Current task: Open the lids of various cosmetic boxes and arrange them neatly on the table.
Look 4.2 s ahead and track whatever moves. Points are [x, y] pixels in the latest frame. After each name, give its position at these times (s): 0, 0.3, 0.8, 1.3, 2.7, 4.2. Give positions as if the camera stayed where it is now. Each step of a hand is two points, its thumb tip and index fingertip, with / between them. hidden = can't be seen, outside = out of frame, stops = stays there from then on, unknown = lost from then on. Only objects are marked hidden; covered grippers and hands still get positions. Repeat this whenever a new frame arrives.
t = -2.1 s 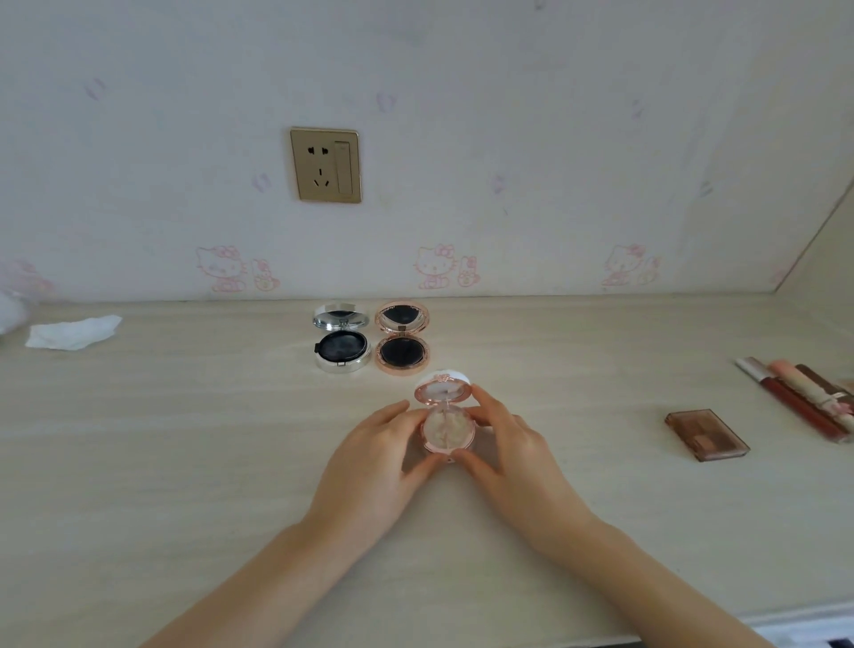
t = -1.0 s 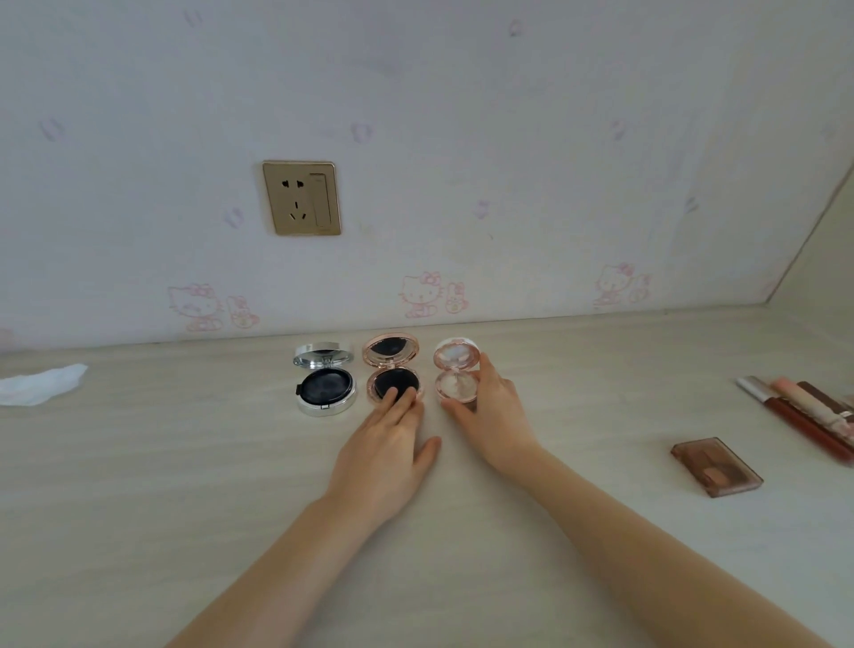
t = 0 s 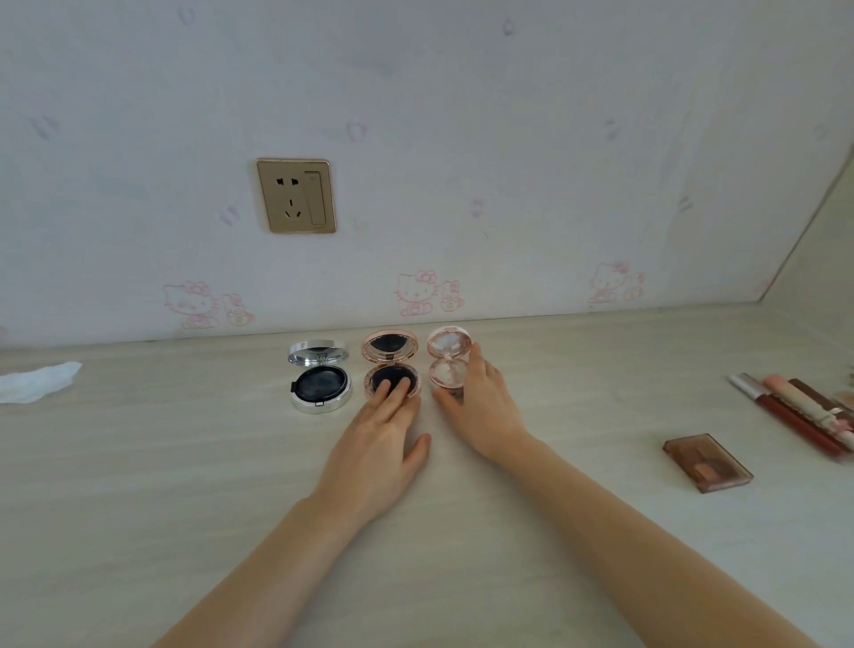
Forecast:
brown four-color eyeshadow palette: [707, 461] [707, 461] [707, 461] [729, 463] [481, 502] [407, 503]
left hand: [429, 428]/[420, 380] [439, 433]/[443, 392] [622, 465]/[617, 425] [716, 477]/[678, 434] [455, 447]/[487, 469] [374, 503]/[367, 455]
right hand: [436, 382]/[474, 339] [483, 393]/[509, 344] [680, 442]/[687, 387] [730, 481]/[714, 435] [452, 536]/[452, 441] [439, 422]/[423, 428]

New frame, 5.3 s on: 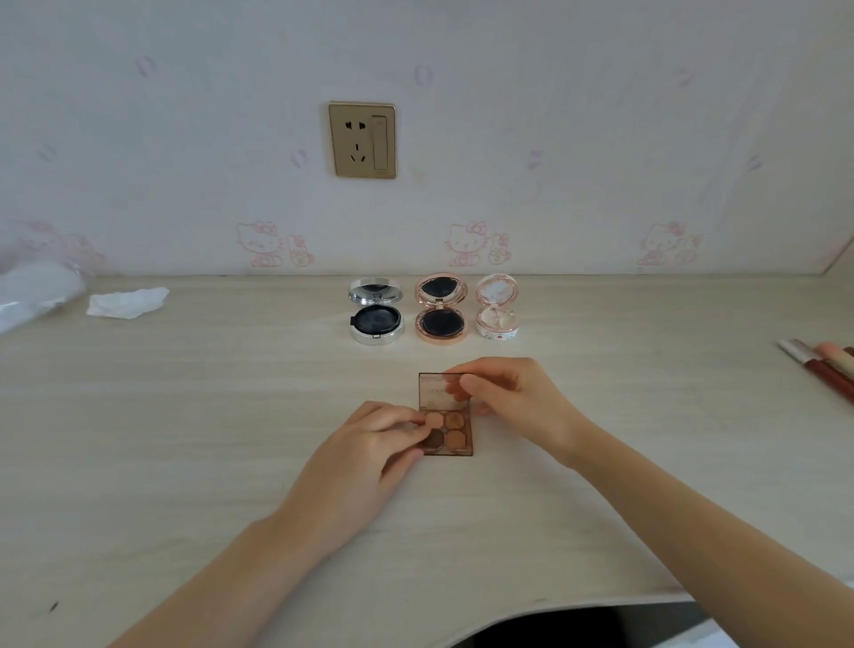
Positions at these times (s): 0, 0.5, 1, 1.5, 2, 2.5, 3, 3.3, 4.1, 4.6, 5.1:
brown four-color eyeshadow palette: [446, 426] [446, 426] [425, 412] [377, 373] [372, 366] stops
left hand: [418, 453]/[432, 427] [417, 453]/[432, 426] [399, 436]/[413, 414] [354, 399]/[364, 368] [351, 394]/[353, 356] [358, 396]/[368, 357] [526, 398]/[537, 373] [684, 413]/[696, 395] outside outside outside
right hand: [464, 377]/[444, 374] [484, 421]/[479, 381] [450, 433]/[438, 393] [399, 391]/[389, 362] [396, 382]/[384, 355] [411, 390]/[405, 349] [623, 418]/[611, 382] [786, 456]/[775, 419] outside outside outside

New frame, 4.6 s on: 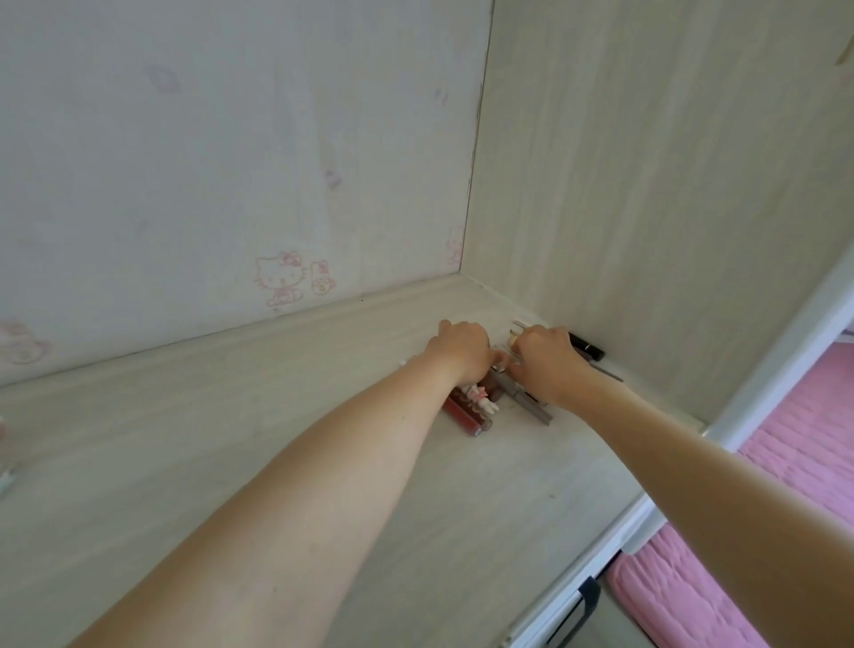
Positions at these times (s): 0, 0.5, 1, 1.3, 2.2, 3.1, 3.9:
orange eyeshadow in clear square case: [500, 358] [504, 332] [421, 359] [250, 440] outside outside outside
left hand: [499, 348]/[479, 360] [505, 319]/[502, 314] [398, 337]/[420, 347] [206, 420]/[266, 421] outside outside outside
right hand: [505, 358]/[522, 367] [503, 348]/[523, 324] [407, 376]/[419, 321] [209, 482]/[237, 404] outside outside outside

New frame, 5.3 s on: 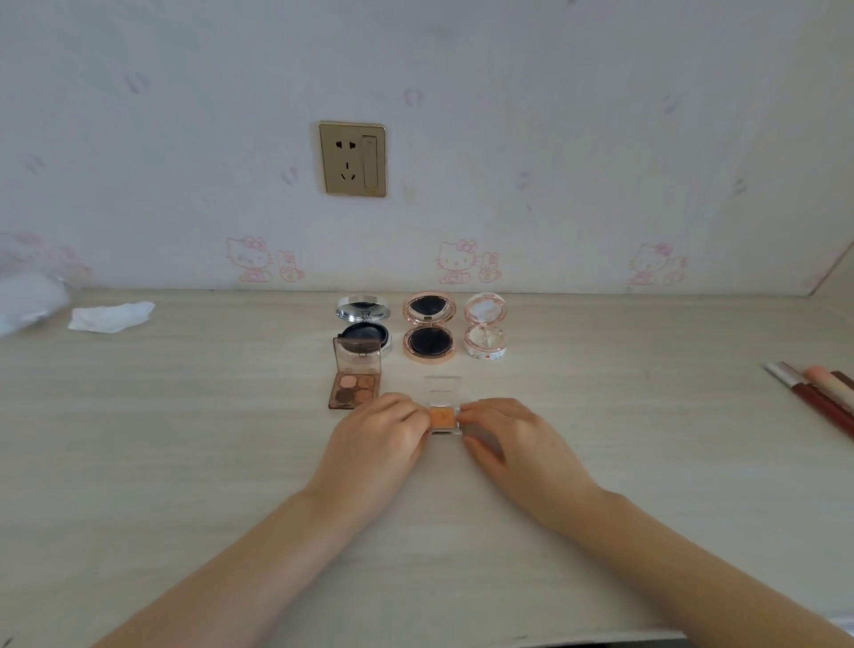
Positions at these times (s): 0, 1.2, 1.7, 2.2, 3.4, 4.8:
orange eyeshadow in clear square case: [443, 418] [437, 392] stops
mauve eyeshadow in clear square case: outside outside outside hidden outside [565, 419]
left hand: [420, 436]/[423, 437] [420, 419]/[429, 395] [613, 454]/[626, 437] outside outside [556, 404]/[569, 398]
right hand: [470, 433]/[455, 414] [479, 411]/[461, 373] [715, 456]/[702, 416] outside outside [541, 441]/[557, 387]

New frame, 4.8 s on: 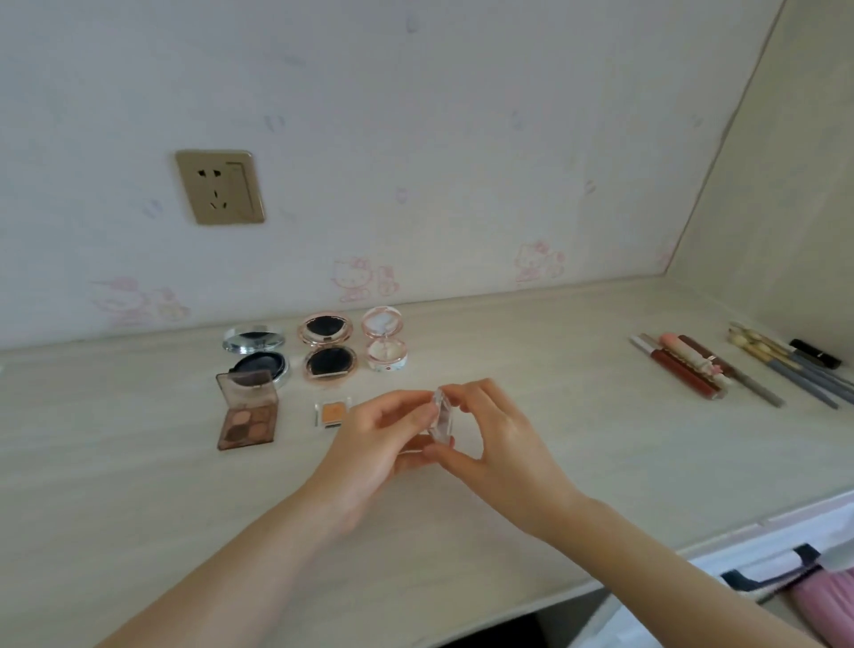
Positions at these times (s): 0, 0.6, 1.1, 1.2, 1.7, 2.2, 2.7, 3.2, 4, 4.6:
mauve eyeshadow in clear square case: [442, 418] [368, 434] [367, 432] [369, 431] [374, 430] [368, 422] [406, 443] [404, 447] [404, 451] [406, 437]
left hand: [435, 406]/[448, 398] [366, 428]/[384, 407] [362, 433]/[380, 409] [363, 432]/[381, 410] [360, 426]/[382, 412] [351, 412]/[383, 410] [384, 461]/[384, 431] [391, 473]/[397, 464] [387, 478]/[395, 455] [389, 453]/[387, 452]
right hand: [427, 444]/[439, 389] [366, 456]/[374, 409] [402, 435]/[375, 397] [408, 425]/[379, 394] [410, 393]/[395, 382] [404, 389]/[384, 384] [427, 411]/[409, 412] [420, 416]/[405, 419] [426, 449]/[427, 406] [431, 443]/[418, 426]

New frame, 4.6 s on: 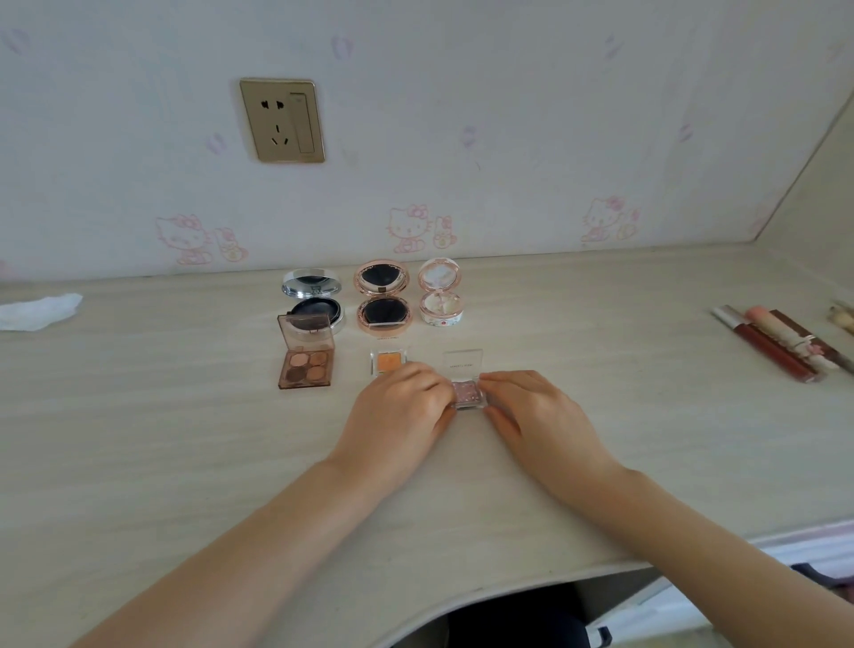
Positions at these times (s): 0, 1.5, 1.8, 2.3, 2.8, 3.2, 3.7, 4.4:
mauve eyeshadow in clear square case: [466, 393] hidden [453, 358] stops
brown lipstick tube: [798, 330] [798, 330] [798, 330] [798, 330] [798, 330] [798, 330] [825, 297] [709, 334]
left hand: [449, 407]/[446, 406] [469, 387]/[472, 376] [561, 394]/[574, 384] [730, 376]/[737, 377] [797, 302]/[788, 296] [786, 311]/[752, 317] [803, 272]/[787, 276] [683, 318]/[672, 311]
right hand: [491, 402]/[477, 383] [518, 370]/[506, 347] [628, 385]/[615, 362] [829, 406]/[814, 382] outside/[849, 334] [823, 346]/[826, 340] outside [726, 356]/[736, 334]

